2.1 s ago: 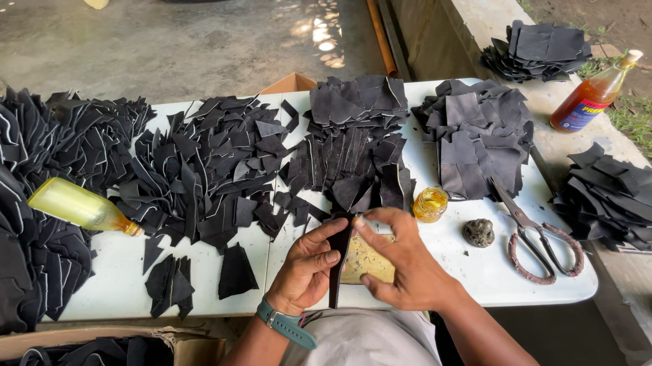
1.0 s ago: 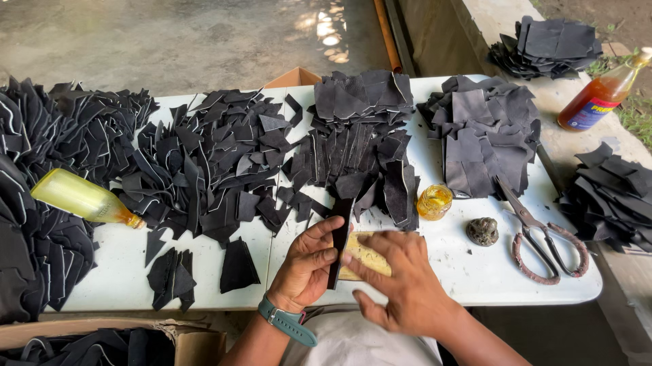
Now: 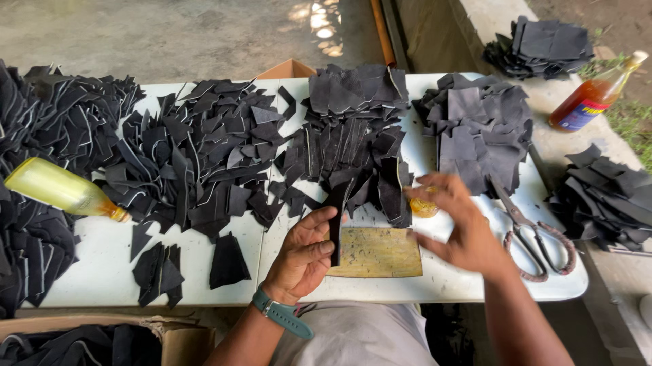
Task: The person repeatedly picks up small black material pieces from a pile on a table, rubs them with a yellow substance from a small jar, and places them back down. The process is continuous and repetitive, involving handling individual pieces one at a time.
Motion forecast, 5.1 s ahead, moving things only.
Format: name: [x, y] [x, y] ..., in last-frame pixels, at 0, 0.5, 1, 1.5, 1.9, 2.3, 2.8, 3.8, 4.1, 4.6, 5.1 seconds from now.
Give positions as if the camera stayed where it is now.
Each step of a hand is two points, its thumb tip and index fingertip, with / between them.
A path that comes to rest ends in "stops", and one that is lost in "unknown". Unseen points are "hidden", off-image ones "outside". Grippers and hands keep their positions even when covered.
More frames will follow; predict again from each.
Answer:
black tapered material piece: [337, 219] [343, 225] [342, 227] [335, 223] [336, 223] [339, 232] [342, 246] [322, 228] [266, 194] [342, 146] [362, 126]
left hand: [330, 246]/[334, 212] [337, 254]/[339, 215] [337, 255]/[340, 218] [339, 244]/[339, 226] [341, 247]/[340, 222] [332, 247]/[336, 218] [336, 265]/[346, 226] [318, 236]/[316, 207] [271, 203]/[259, 183] [333, 157]/[332, 150] [369, 132]/[366, 121]
right hand: [413, 238]/[408, 195] [372, 284]/[349, 249] [375, 284]/[356, 258] [374, 282]/[357, 255] [373, 274]/[360, 222] [371, 283]/[343, 258] [385, 255]/[362, 226] [365, 317]/[331, 299] [387, 290]/[368, 258] [397, 280]/[385, 243] [409, 270]/[403, 235]

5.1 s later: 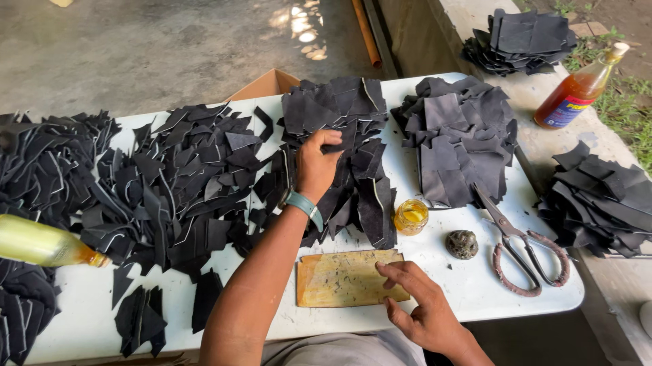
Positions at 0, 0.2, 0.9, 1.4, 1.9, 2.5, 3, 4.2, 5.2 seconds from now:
black tapered material piece: [334, 146] [345, 134] hidden hidden hidden hidden hidden hidden hidden
black tapered material piece: hidden hidden hidden hidden [221, 233] [245, 232] [319, 261] [329, 260] [332, 282]
left hand: [342, 152]/[338, 142] [352, 137]/[347, 127] [339, 175]/[351, 173] [245, 171]/[247, 154] [209, 230]/[216, 219] [242, 238]/[233, 229] [322, 282]/[316, 248] [329, 283]/[330, 249] [340, 280]/[340, 271]
right hand: [391, 301]/[381, 264] [419, 221]/[445, 164] [397, 179]/[401, 112] [403, 279]/[418, 215] [384, 305]/[379, 244] [342, 291]/[361, 227] [335, 265]/[356, 209] [418, 237]/[412, 216] [444, 250]/[442, 211]

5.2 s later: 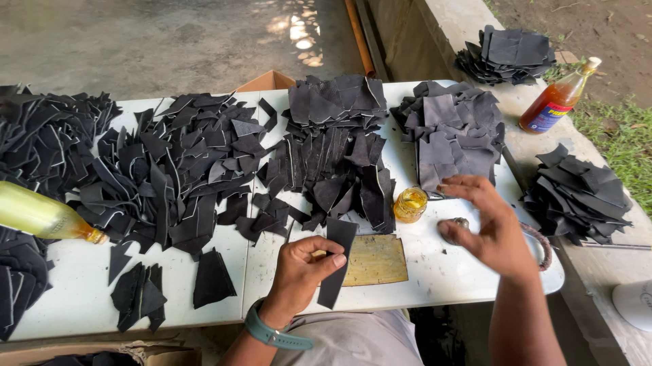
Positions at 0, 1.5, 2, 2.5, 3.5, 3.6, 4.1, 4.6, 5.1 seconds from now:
black tapered material piece: [336, 258] [328, 253] [318, 238] [325, 238] [316, 233] [321, 240] [317, 234] [315, 234] [316, 250]
left hand: [344, 257]/[344, 249] [330, 252]/[331, 227] [321, 239]/[319, 222] [325, 244]/[322, 217] [316, 256]/[309, 202] [321, 262]/[317, 207] [317, 255]/[310, 201] [314, 255]/[308, 200] [313, 264]/[315, 216]
right hand: [441, 230]/[441, 194] [363, 268]/[357, 215] [357, 285]/[339, 246] [367, 272]/[337, 227] [360, 298]/[340, 256] [354, 282]/[344, 231] [344, 309]/[327, 264] [356, 331]/[334, 305] [350, 295]/[336, 254]

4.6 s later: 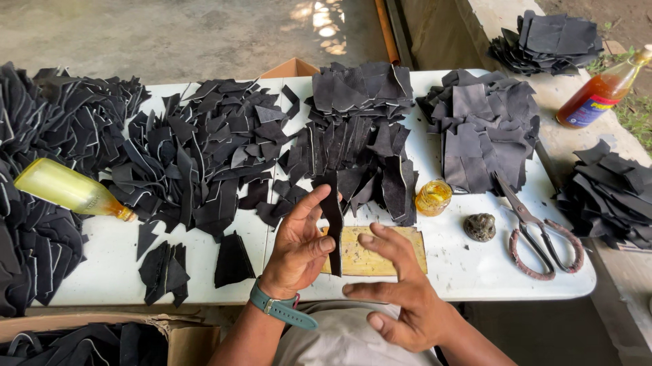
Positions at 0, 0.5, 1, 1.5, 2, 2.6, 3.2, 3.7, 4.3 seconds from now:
black tapered material piece: [333, 222] [334, 238] [341, 247] [339, 229] [334, 239] [373, 122] hidden hidden hidden
left hand: [331, 242]/[327, 187] [330, 251]/[334, 204] [336, 264]/[345, 208] [343, 247]/[334, 199] [320, 243]/[320, 234] [374, 131]/[369, 122] [364, 161]/[373, 158] [310, 138]/[315, 128] [284, 195]/[289, 189]
right hand: [371, 320]/[350, 293] [366, 284]/[353, 243] [388, 232]/[377, 184] [368, 274]/[373, 218] [370, 264]/[394, 204] [438, 233]/[492, 183] [439, 240]/[481, 193] [424, 250]/[455, 201] [410, 257]/[427, 208]

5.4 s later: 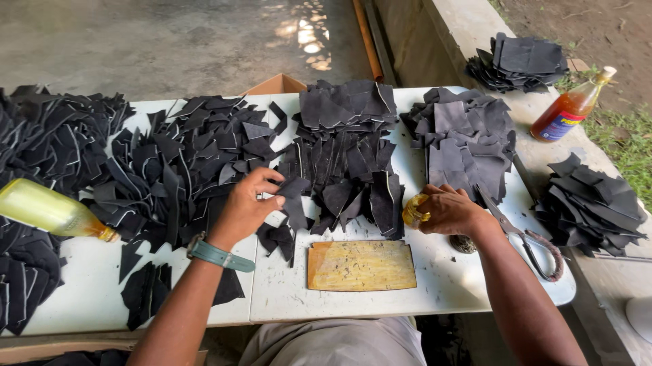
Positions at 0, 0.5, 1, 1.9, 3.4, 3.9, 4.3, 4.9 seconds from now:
black pointed material piece: [293, 201] [311, 218] [347, 244] [344, 260] [323, 250] [319, 246] [331, 240] [324, 233]
left hand: [281, 201]/[280, 184] [304, 214]/[310, 206] [345, 255]/[354, 232] [342, 253]/[348, 221] [327, 250]/[324, 222] [323, 257]/[321, 228] [334, 253]/[329, 219] [333, 251]/[321, 204]
right hand: [425, 230]/[414, 216] [439, 224]/[435, 200] [362, 221]/[380, 176] [376, 263]/[364, 224] [406, 239]/[411, 213] [425, 221]/[423, 206] [421, 277]/[362, 227] [379, 306]/[342, 243]

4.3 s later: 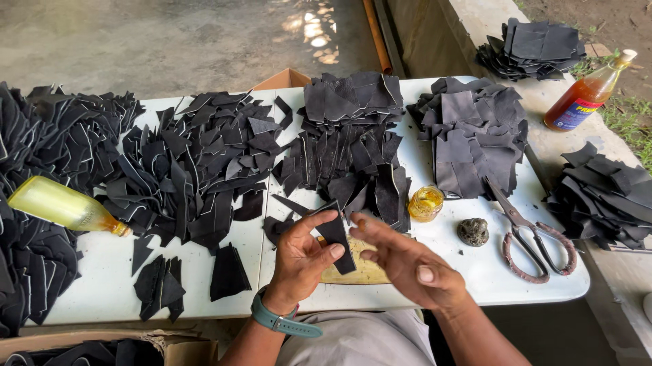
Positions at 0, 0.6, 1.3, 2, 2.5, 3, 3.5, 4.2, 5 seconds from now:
black pointed material piece: [336, 237] [329, 230] [325, 220] [324, 220] [324, 220] [325, 224] [329, 243] [328, 237] [335, 261]
left hand: [339, 250]/[334, 216] [337, 247]/[326, 200] [334, 257]/[317, 191] [333, 256]/[317, 187] [331, 256]/[316, 186] [330, 257]/[318, 190] [330, 278]/[330, 202] [326, 271]/[328, 199] [329, 310]/[342, 221]
right hand: [425, 273]/[367, 223] [382, 302]/[346, 240] [358, 279]/[364, 226] [360, 299]/[346, 258] [359, 312]/[347, 271] [377, 310]/[354, 283] [358, 290]/[347, 247] [372, 333]/[350, 289] [382, 253]/[378, 209]

